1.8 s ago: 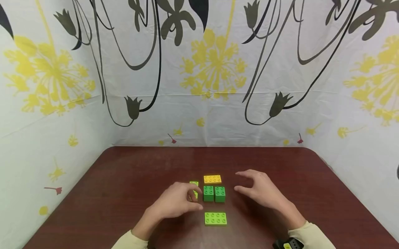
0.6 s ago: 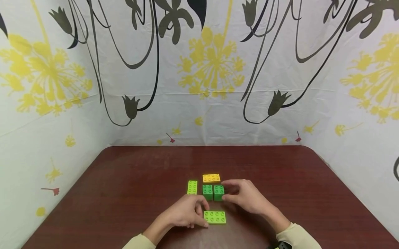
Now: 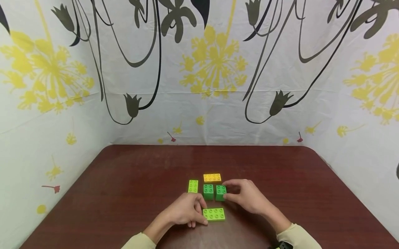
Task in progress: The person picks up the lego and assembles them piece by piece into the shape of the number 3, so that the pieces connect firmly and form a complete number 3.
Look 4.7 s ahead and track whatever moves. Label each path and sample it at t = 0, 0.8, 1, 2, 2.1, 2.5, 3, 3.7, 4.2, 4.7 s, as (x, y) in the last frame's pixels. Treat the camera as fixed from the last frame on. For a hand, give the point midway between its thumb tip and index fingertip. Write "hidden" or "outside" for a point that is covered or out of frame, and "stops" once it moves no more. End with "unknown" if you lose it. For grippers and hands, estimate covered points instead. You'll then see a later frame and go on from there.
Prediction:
dark green square lego brick: (221, 192) (223, 195) (222, 198) (220, 202) (220, 203) (220, 204) (220, 206) (219, 207) (218, 209) hidden
right hand: (226, 190) (230, 194) (230, 197) (228, 200) (228, 200) (228, 202) (227, 204) (227, 205) (225, 207) unknown

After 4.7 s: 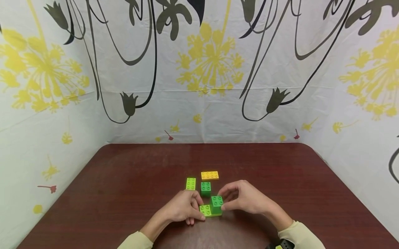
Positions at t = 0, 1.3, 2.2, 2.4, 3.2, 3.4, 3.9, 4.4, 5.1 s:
left hand: (207, 213) (207, 213) (207, 214) (207, 214) (207, 214) (207, 214) (208, 213) (203, 203) (195, 191)

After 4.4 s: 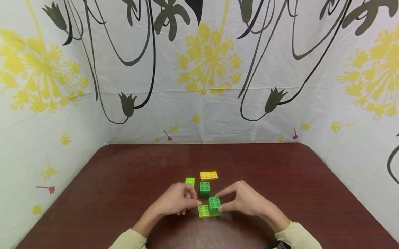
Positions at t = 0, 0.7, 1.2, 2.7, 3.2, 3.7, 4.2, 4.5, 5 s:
lime green rectangular lego brick: (190, 182) (190, 185) (190, 185) (196, 181) (201, 187) (205, 194) (208, 198) stops
left hand: (202, 203) (194, 191) (194, 192) (196, 185) (200, 190) (204, 199) (206, 202) (207, 203) (209, 205)

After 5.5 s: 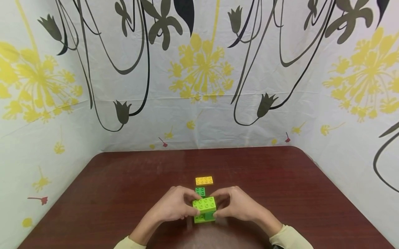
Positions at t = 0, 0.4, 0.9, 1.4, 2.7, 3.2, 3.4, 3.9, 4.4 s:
left hand: (205, 209) (204, 209) (204, 209) (204, 210) (203, 209) (204, 209) (205, 208) (200, 193) (203, 193)

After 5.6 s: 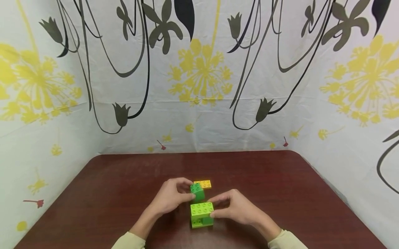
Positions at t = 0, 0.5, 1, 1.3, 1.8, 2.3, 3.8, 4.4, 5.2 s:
dark green square lego brick: (197, 192) (202, 194) (201, 195) (200, 196) (200, 196) (200, 199) (205, 201) stops
left hand: (199, 191) (202, 194) (201, 197) (200, 198) (199, 200) (200, 202) (205, 203) (209, 203) (210, 204)

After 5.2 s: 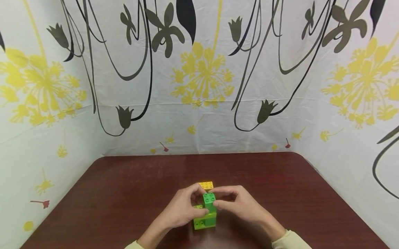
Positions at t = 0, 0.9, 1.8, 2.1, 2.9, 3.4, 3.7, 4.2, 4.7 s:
left hand: (212, 205) (213, 210) (212, 209) (213, 210) (205, 197) (203, 187) stops

